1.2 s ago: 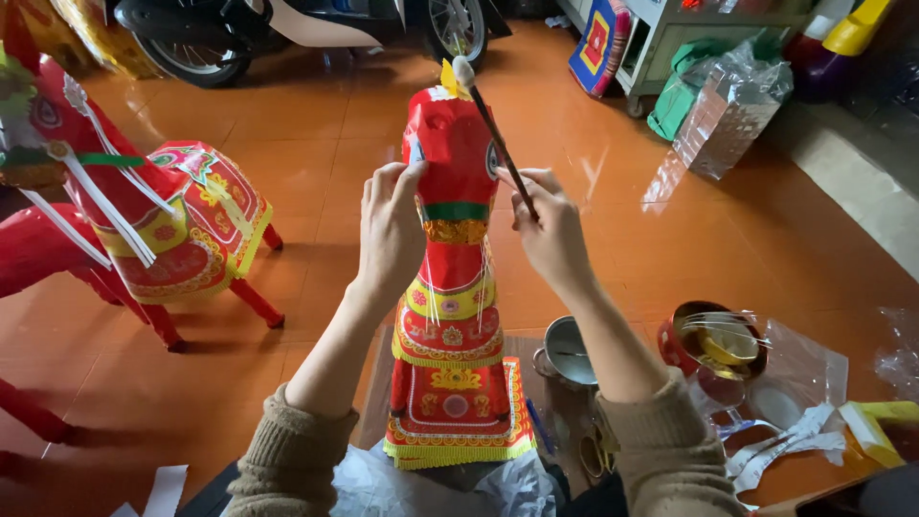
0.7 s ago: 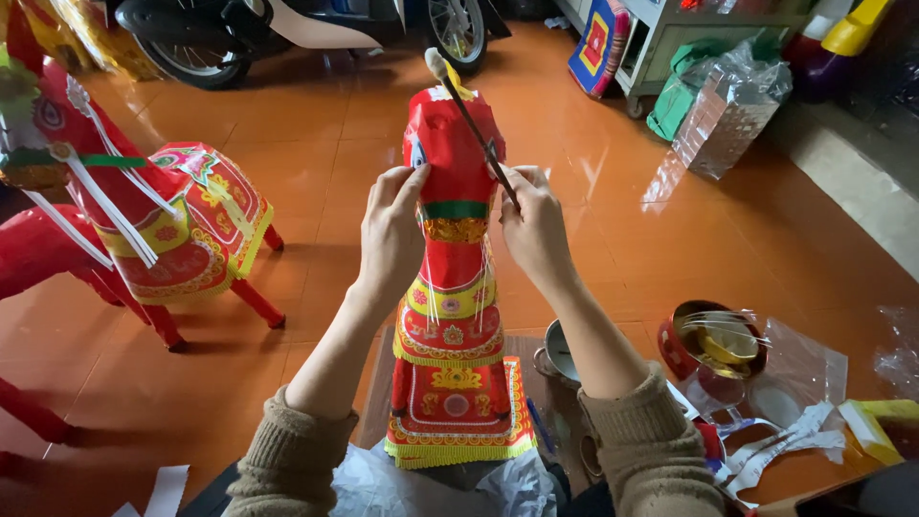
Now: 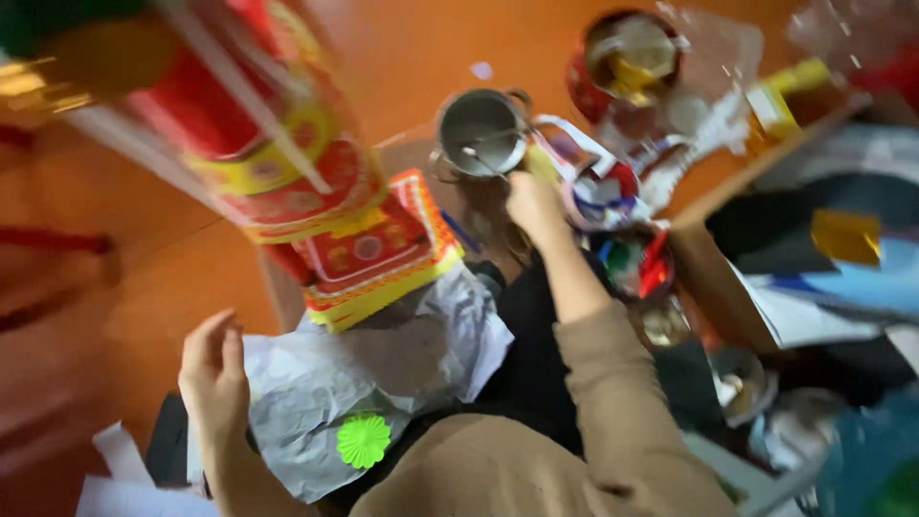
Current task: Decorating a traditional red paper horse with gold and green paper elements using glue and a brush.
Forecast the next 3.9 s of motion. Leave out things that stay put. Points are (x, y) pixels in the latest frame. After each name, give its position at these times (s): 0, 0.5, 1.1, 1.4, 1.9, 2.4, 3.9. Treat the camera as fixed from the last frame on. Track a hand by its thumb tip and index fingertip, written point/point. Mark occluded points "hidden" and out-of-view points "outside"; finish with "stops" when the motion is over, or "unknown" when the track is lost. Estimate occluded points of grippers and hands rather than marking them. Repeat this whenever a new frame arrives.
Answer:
white jagged paper cutout: hidden hidden (629, 278) (629, 271) (433, 260) (278, 256) (70, 202)
left hand: (228, 332)/(228, 313) (334, 307)/(341, 290) (372, 306)/(381, 282) (365, 310)/(372, 286) (429, 268)/(423, 235) (252, 254)/(267, 256) (17, 216)/(25, 200)
right hand: (521, 197)/(516, 197) (567, 222)/(569, 224) (621, 287)/(626, 286) (629, 279)/(625, 281) (458, 242)/(447, 234) (292, 228)/(294, 225) (141, 220)/(149, 218)

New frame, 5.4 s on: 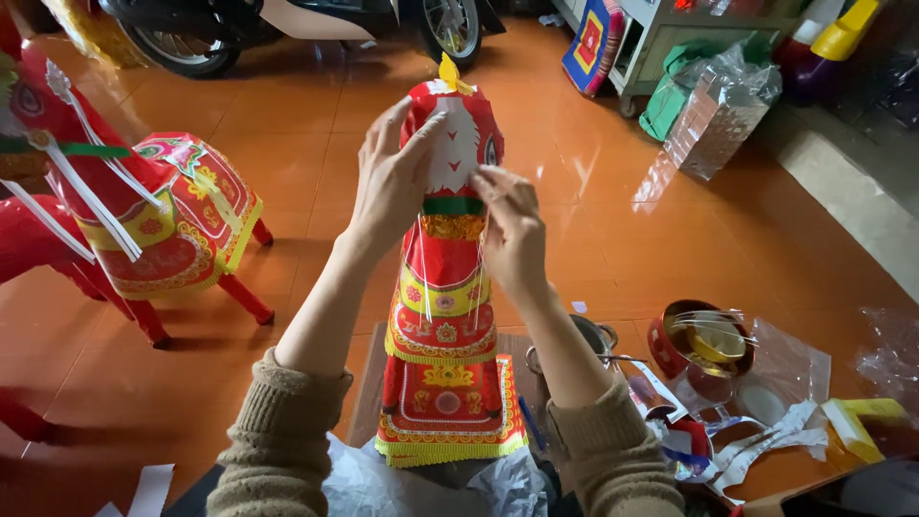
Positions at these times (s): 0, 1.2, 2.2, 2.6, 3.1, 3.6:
left hand: (424, 149)/(443, 117) (428, 141)/(443, 108) (384, 214)/(401, 191) (399, 200)/(417, 158) (400, 202)/(419, 156) (394, 206)/(410, 188)
right hand: (492, 196)/(472, 177) (473, 104)/(490, 74) (523, 223)/(509, 208) (511, 192)/(496, 165) (504, 193)/(493, 166) (508, 199)/(499, 177)

